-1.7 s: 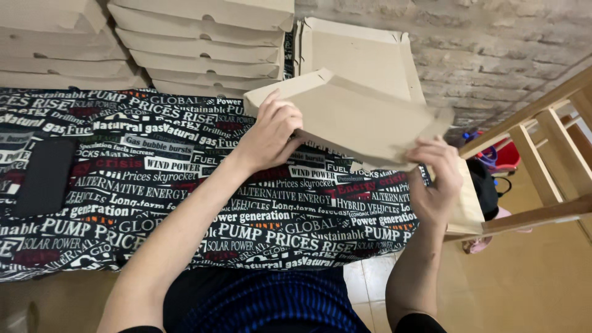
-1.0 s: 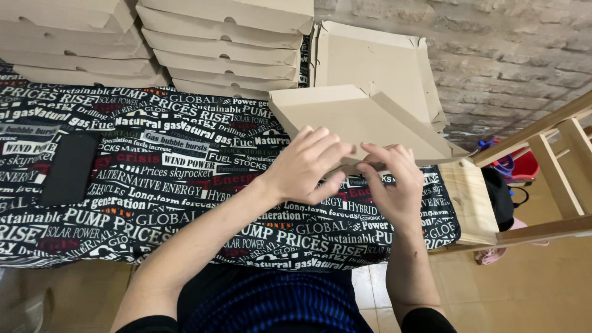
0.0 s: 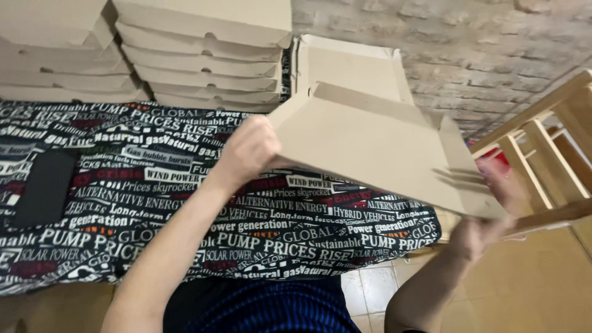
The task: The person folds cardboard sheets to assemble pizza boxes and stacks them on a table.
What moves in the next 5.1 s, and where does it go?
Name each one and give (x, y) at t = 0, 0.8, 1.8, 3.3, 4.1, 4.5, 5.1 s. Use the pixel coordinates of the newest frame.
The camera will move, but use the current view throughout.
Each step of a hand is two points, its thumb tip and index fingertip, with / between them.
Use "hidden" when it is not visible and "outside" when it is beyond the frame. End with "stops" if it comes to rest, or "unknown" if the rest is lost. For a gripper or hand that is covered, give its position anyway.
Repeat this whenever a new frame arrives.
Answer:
cardboard pizza box base: (379, 148) (327, 139) (332, 140) (344, 151) (212, 159) (207, 167) (207, 167)
notched cardboard pizza box lid: (352, 67) (352, 67) (352, 67) (352, 67) (352, 67) (356, 85) (375, 161)
left hand: (296, 154)/(275, 151) (318, 186)/(314, 176) (330, 185)/(320, 176) (318, 205)/(308, 192) (184, 235)/(172, 219) (267, 218)/(259, 208) (350, 179)/(346, 173)
right hand: (471, 195)/(489, 169) (344, 184)/(342, 181) (367, 189)/(361, 180) (351, 205)/(356, 197) (327, 126)/(333, 117) (330, 117)/(331, 114) (375, 173)/(371, 164)

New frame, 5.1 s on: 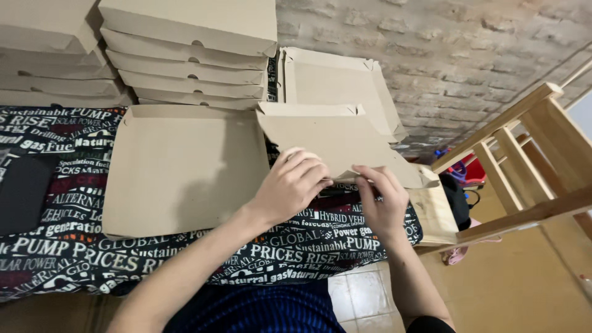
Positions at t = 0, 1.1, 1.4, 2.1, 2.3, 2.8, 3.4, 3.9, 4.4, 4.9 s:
notched cardboard pizza box lid: (338, 143) (348, 152) (341, 151) (391, 160) (380, 140) (346, 151) (341, 145) (345, 131) (381, 73) (379, 3)
left hand: (333, 182)/(328, 177) (343, 205)/(331, 183) (332, 194)/(318, 172) (278, 139)/(283, 155) (270, 115)/(279, 101) (335, 184)/(326, 181) (320, 198)/(303, 170) (291, 140)/(296, 114) (346, 189)/(338, 178) (350, 155)/(355, 144)
right hand: (356, 176)/(353, 167) (342, 189)/(342, 183) (358, 194)/(359, 183) (457, 200)/(511, 164) (437, 186)/(443, 185) (361, 182)/(360, 178) (405, 185)/(425, 175) (385, 191)/(390, 183) (362, 176)/(362, 175) (364, 146)/(362, 150)

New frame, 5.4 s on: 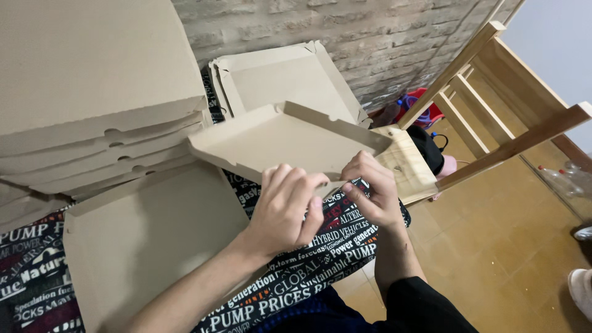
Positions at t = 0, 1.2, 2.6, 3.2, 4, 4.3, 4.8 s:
notched cardboard pizza box lid: (289, 146) (328, 194) (297, 189) (300, 186) (256, 204) (222, 230) (226, 233)
left hand: (316, 200)/(326, 183) (285, 231)/(276, 235) (319, 245)/(309, 227) (298, 251)/(278, 222) (163, 328)/(124, 260) (139, 259)/(119, 232) (151, 255)/(142, 234)
right hand: (341, 184)/(339, 185) (362, 235)/(358, 237) (323, 225)/(324, 226) (347, 200)/(349, 201) (349, 169)/(347, 171) (295, 184)/(300, 159) (291, 192)/(290, 173)

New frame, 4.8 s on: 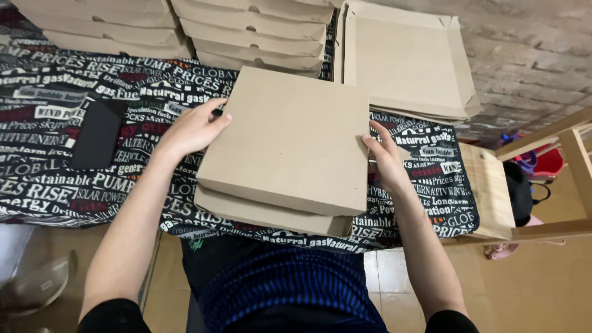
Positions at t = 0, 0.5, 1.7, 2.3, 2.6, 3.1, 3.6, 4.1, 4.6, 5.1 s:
cardboard pizza box base: (275, 215) (275, 230) hidden hidden hidden hidden hidden hidden hidden hidden
notched cardboard pizza box lid: (291, 141) (284, 160) (277, 150) (280, 157) (257, 160) (241, 126) outside outside outside outside
left hand: (231, 117)/(229, 103) (220, 148)/(221, 122) (211, 210)/(210, 181) (244, 227)/(234, 183) (272, 204)/(281, 203) (234, 204)/(233, 194) (5, 86)/(2, 85) (86, 1)/outside (258, 44)/(279, 31) (337, 99)/(344, 98)
right hand: (365, 136)/(371, 123) (367, 175)/(374, 152) (342, 219)/(343, 197) (338, 227)/(336, 213) (319, 228)/(328, 214) (338, 144)/(332, 143) (305, 171)/(327, 151) (331, 160)/(328, 137) (359, 107)/(360, 93) (373, 96)/(369, 91)

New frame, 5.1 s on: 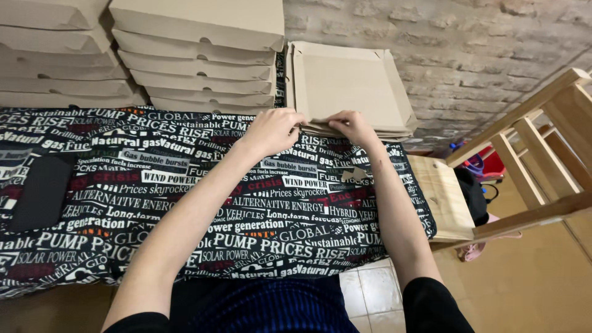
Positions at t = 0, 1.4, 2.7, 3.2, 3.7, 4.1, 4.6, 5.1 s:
cardboard pizza box base: (350, 86) (317, 169) (321, 152) (323, 152) (325, 153) (325, 165) (340, 158) (333, 146)
left hand: (295, 131)/(302, 129) (256, 199)/(258, 205) (306, 230)/(304, 232) (309, 215)/(307, 214) (311, 234)/(307, 218) (305, 235)/(290, 231) (279, 163)/(279, 163) (322, 224)/(316, 223)
right hand: (329, 125)/(325, 120) (421, 235)/(407, 213) (332, 201)/(333, 200) (329, 205)/(330, 204) (315, 220)/(316, 216) (393, 225)/(385, 216) (382, 232)/(368, 218) (341, 209)/(342, 205)

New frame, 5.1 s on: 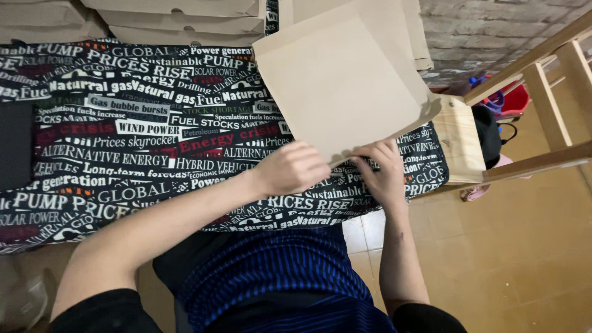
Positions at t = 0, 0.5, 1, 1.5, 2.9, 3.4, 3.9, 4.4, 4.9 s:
cardboard pizza box base: (344, 83) (347, 81) (336, 92) (362, 118) (354, 88) (351, 96) (262, 138) (231, 135) (221, 137)
flat cardboard pizza box sheet: (393, 17) (393, 17) (393, 17) (393, 17) (393, 17) (393, 17) (393, 17) (347, 15) (342, 11)
left hand: (330, 173)/(323, 172) (328, 165)/(322, 156) (289, 170)/(290, 161) (302, 150)/(304, 153) (325, 167)/(318, 166) (313, 176)/(305, 167) (220, 221)/(222, 216) (190, 212)/(190, 209) (262, 183)/(263, 179)
right hand: (351, 157)/(352, 152) (337, 157)/(339, 156) (352, 163)/(351, 159) (418, 182)/(402, 168) (365, 157)/(367, 158) (340, 170)/(341, 167) (388, 126)/(391, 122) (333, 67)/(334, 56) (382, 53)/(382, 51)

